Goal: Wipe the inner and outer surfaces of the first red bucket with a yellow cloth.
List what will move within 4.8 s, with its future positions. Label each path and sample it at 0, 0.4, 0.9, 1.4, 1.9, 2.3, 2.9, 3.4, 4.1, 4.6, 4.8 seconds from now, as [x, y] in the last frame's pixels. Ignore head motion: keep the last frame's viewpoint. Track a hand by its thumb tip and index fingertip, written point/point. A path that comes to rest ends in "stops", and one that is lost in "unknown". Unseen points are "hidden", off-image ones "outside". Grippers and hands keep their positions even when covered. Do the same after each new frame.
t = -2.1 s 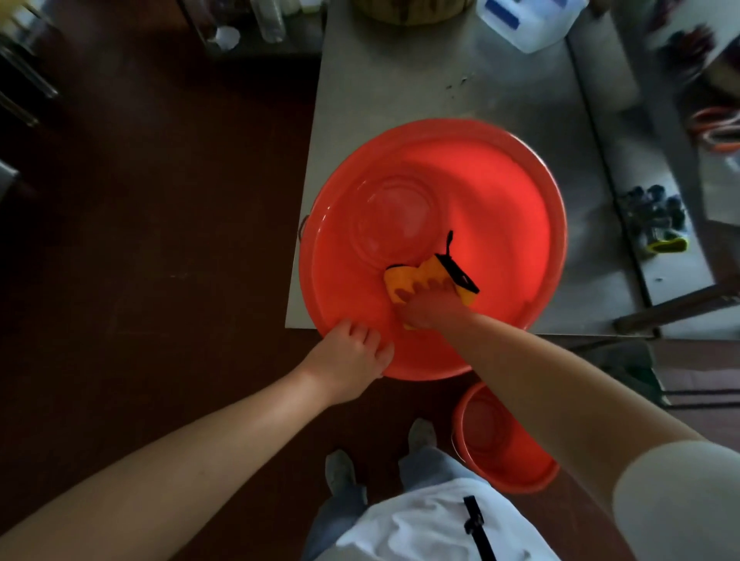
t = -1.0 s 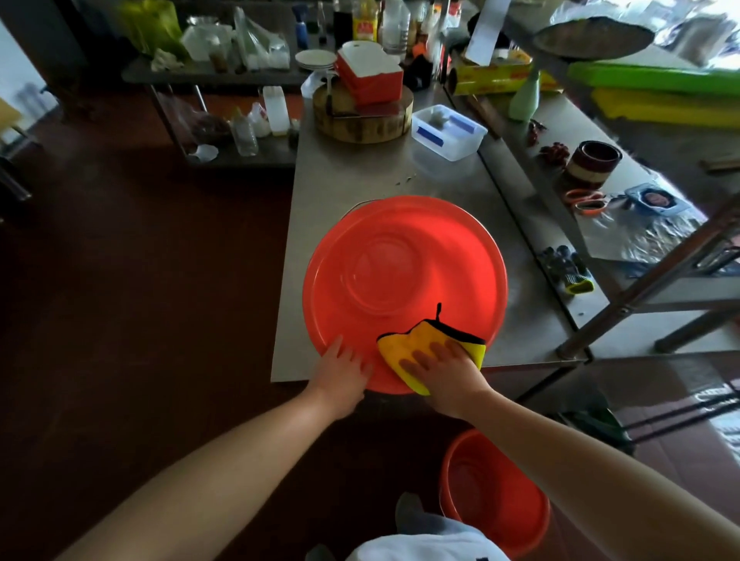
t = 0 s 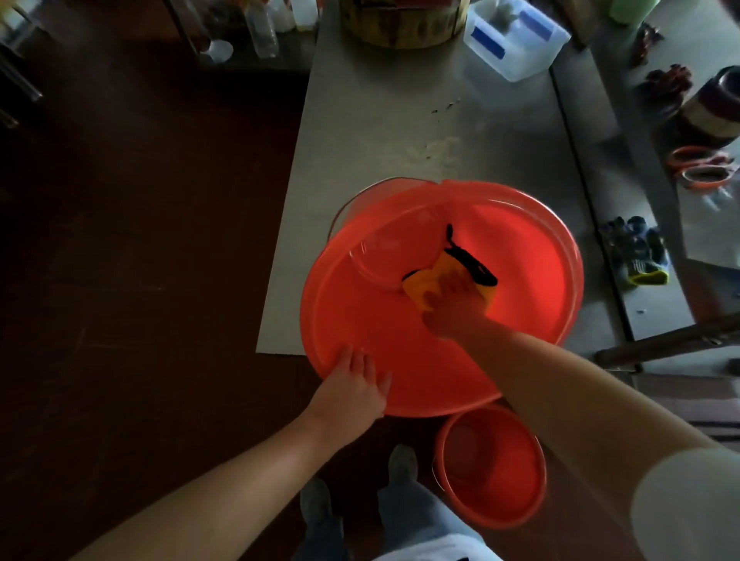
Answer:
red plastic bucket: [437, 295] [428, 275] [438, 281] [437, 279] [433, 283] [423, 278] [433, 281] [431, 285] [435, 301] [432, 282] [428, 281]
yellow cloth with black trim: [450, 282] [409, 302] [424, 314] [453, 313] [473, 323] [439, 351] [418, 301] [437, 358] [422, 306] [430, 343] [433, 355]
left hand: [381, 398]/[385, 356] [386, 401]/[380, 354] [376, 411]/[358, 369] [390, 398]/[376, 359] [383, 401]/[368, 364] [376, 397]/[351, 372] [372, 406]/[349, 372] [371, 401]/[348, 374] [336, 400]/[334, 374] [354, 385]/[337, 368] [331, 360]/[322, 348]
right hand: [425, 303]/[431, 301] [384, 324]/[386, 303] [392, 345]/[395, 319] [417, 345]/[426, 325] [432, 360]/[437, 341] [396, 367]/[407, 352] [385, 315]/[390, 293] [398, 375]/[400, 345] [391, 327]/[394, 303] [380, 374]/[393, 336] [398, 426]/[397, 350]

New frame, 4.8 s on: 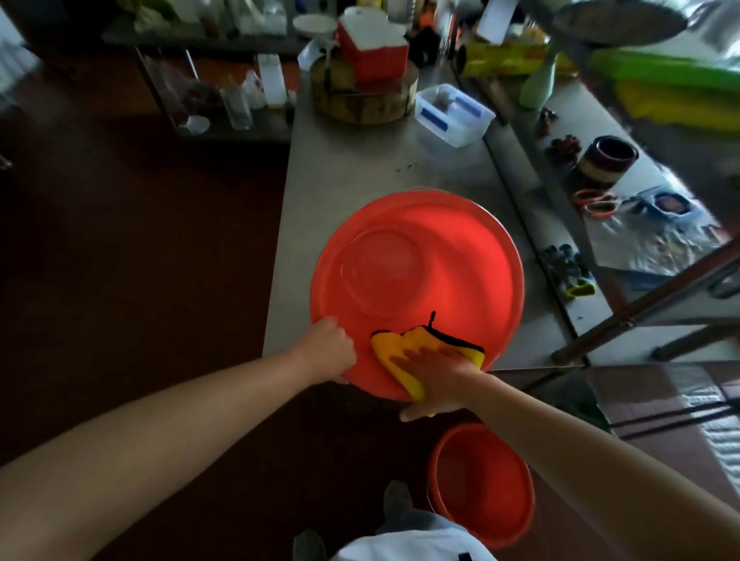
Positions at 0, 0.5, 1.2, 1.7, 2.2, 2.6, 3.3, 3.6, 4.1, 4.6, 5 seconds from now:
red plastic bucket: [415, 293] [390, 284] [394, 286] [417, 303] [440, 298] [440, 302] [426, 304] [424, 308] [428, 316] [415, 304] [419, 306]
yellow cloth with black trim: [424, 355] [416, 347] [421, 343] [410, 328] [411, 320] [450, 302] [455, 312] [413, 352] [444, 352] [428, 361] [412, 332]
left hand: [342, 365]/[333, 356] [337, 378]/[341, 347] [368, 385]/[367, 348] [371, 382]/[377, 357] [385, 366]/[396, 350] [375, 369]/[388, 352] [363, 378]/[379, 356] [362, 377]/[368, 363] [359, 380]/[370, 365] [362, 378]/[368, 362] [368, 388]/[383, 364]
right hand: [402, 416]/[394, 357] [409, 398]/[392, 356] [414, 396]/[398, 352] [389, 351]/[391, 333] [383, 338]/[388, 320] [448, 346]/[448, 333] [440, 346]/[438, 329] [391, 372]/[389, 354] [417, 383]/[420, 362] [398, 386]/[399, 366] [389, 353]/[387, 334]

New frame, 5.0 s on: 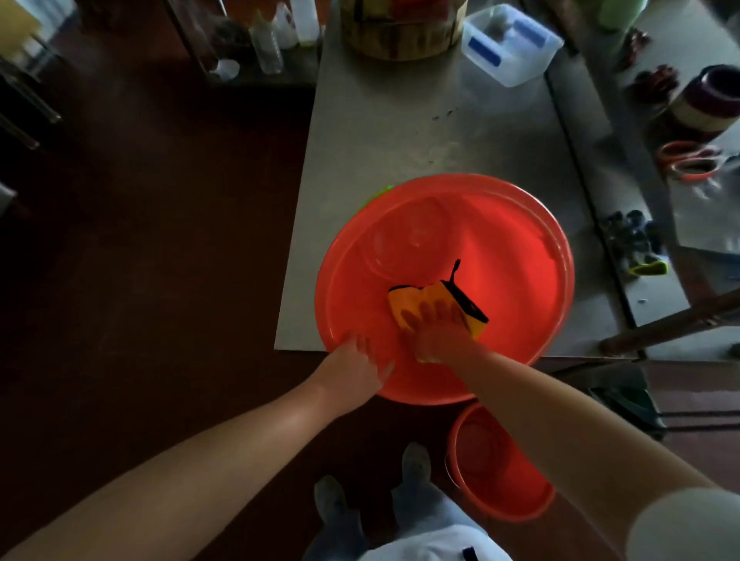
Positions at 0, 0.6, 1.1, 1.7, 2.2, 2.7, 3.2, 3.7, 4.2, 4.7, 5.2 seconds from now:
red plastic bucket: [442, 286] [444, 288] [434, 291] [442, 278] [439, 275] [421, 269] [439, 252] [452, 272] [469, 281] [456, 276] [456, 278]
yellow cloth with black trim: [435, 311] [438, 326] [435, 353] [429, 293] [438, 339] [439, 338] [443, 327] [444, 321] [481, 283] [439, 303] [440, 315]
left hand: [377, 373]/[396, 348] [373, 367]/[382, 351] [359, 363]/[368, 351] [375, 373]/[391, 347] [352, 351]/[352, 345] [326, 331]/[346, 308] [343, 315]/[351, 302] [384, 353]/[388, 330] [388, 355]/[397, 331] [389, 361]/[400, 335] [385, 363]/[398, 336]
right hand: [407, 332]/[407, 310] [407, 344]/[410, 321] [400, 371]/[404, 344] [402, 317]/[405, 296] [397, 394]/[406, 340] [437, 395]/[410, 345] [441, 379]/[416, 329] [415, 343]/[420, 322] [456, 305]/[461, 280] [420, 303]/[426, 296] [408, 337]/[410, 313]

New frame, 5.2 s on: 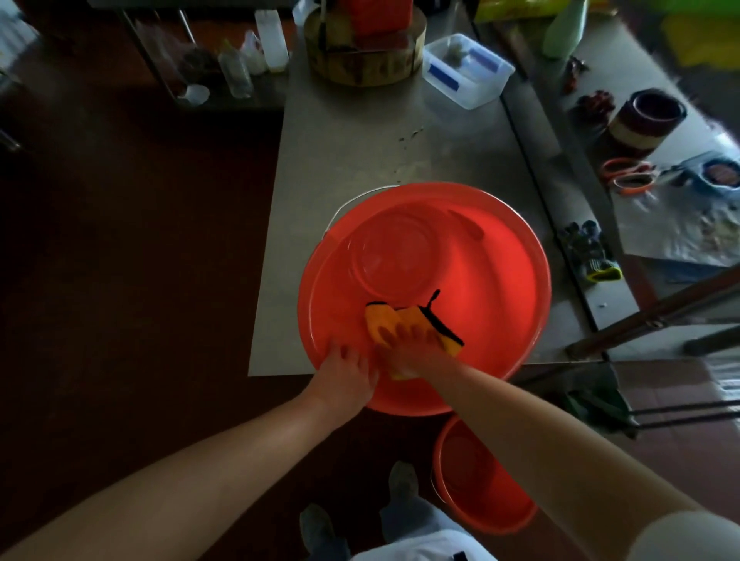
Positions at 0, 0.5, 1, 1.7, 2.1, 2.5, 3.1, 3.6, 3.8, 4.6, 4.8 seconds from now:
red plastic bucket: [423, 295] [429, 297] [438, 308] [431, 303] [428, 283] [416, 282] [433, 311] [432, 292] [424, 290] stops
yellow cloth with black trim: [412, 331] [443, 335] [472, 337] [420, 334] [417, 310] [427, 342] [420, 335] [419, 323] [420, 345] [412, 355] [426, 352]
left hand: [359, 383]/[370, 355] [370, 415]/[350, 370] [381, 420]/[357, 384] [373, 419]/[353, 383] [380, 408]/[359, 369] [372, 409]/[344, 380] [358, 416]/[345, 380] [356, 394]/[340, 372] [342, 382]/[329, 367] [354, 391]/[360, 356] [330, 358]/[341, 344]
right hand: [381, 354]/[383, 331] [404, 366]/[409, 343] [439, 374]/[444, 349] [394, 353]/[396, 334] [394, 334]/[401, 323] [393, 364]/[405, 354] [400, 354]/[399, 337] [396, 347]/[398, 330] [383, 388]/[395, 350] [411, 410]/[394, 358] [437, 406]/[411, 356]

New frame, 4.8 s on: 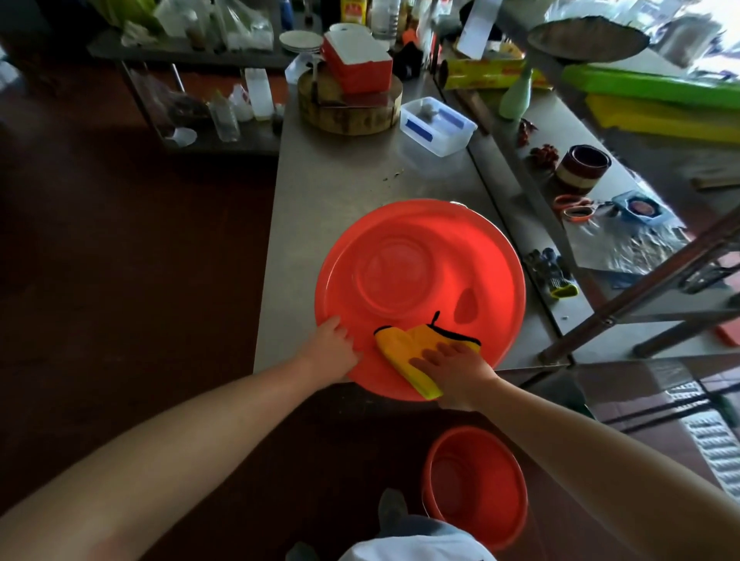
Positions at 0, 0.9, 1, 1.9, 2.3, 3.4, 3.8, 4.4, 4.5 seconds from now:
red plastic bucket: [419, 298] [437, 314] [436, 312] [426, 304] [425, 302] [423, 305] [435, 310] [431, 307] [430, 306]
yellow cloth with black trim: [424, 353] [421, 331] [431, 322] [412, 344] [456, 325] [421, 358] [416, 325] [424, 362] [424, 365]
left hand: [342, 358]/[350, 347] [367, 380]/[373, 360] [369, 382]/[374, 362] [365, 393]/[365, 371] [373, 380]/[371, 361] [359, 374]/[350, 357] [357, 366]/[353, 355] [339, 368]/[343, 362] [340, 368]/[344, 361]
right hand: [437, 400]/[411, 357] [401, 343]/[402, 323] [410, 336]/[412, 317] [387, 359]/[389, 341] [432, 357]/[433, 338] [397, 375]/[397, 354] [394, 331]/[396, 313] [392, 389]/[398, 361] [392, 397]/[399, 365]

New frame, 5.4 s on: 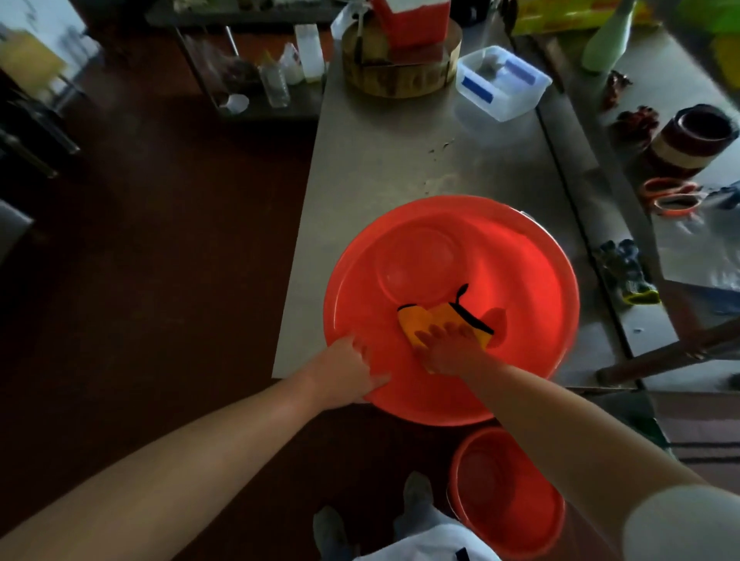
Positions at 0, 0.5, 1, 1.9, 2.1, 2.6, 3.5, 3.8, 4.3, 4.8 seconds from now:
red plastic bucket: [450, 307] [447, 286] [410, 279] [404, 295] [407, 290] [414, 284] [388, 266] stops
yellow cloth with black trim: [444, 327] [446, 318] [433, 334] [400, 299] [405, 308] [401, 308] [385, 281] [390, 283] [403, 283] [403, 289]
left hand: [367, 397]/[390, 367] [383, 390]/[400, 359] [384, 384]/[377, 352] [367, 326]/[377, 301] [368, 309]/[379, 286] [364, 258]/[378, 227] [336, 200]/[367, 170] [338, 218]/[354, 186] [334, 217]/[355, 189] [335, 215]/[358, 193]
right hand: [418, 348]/[420, 332] [413, 316]/[433, 308] [444, 347]/[438, 341] [436, 294]/[432, 299] [426, 313]/[424, 300] [412, 310]/[402, 280] [378, 302]/[376, 270] [364, 303]/[371, 271] [375, 297]/[391, 268] [374, 305]/[387, 278]

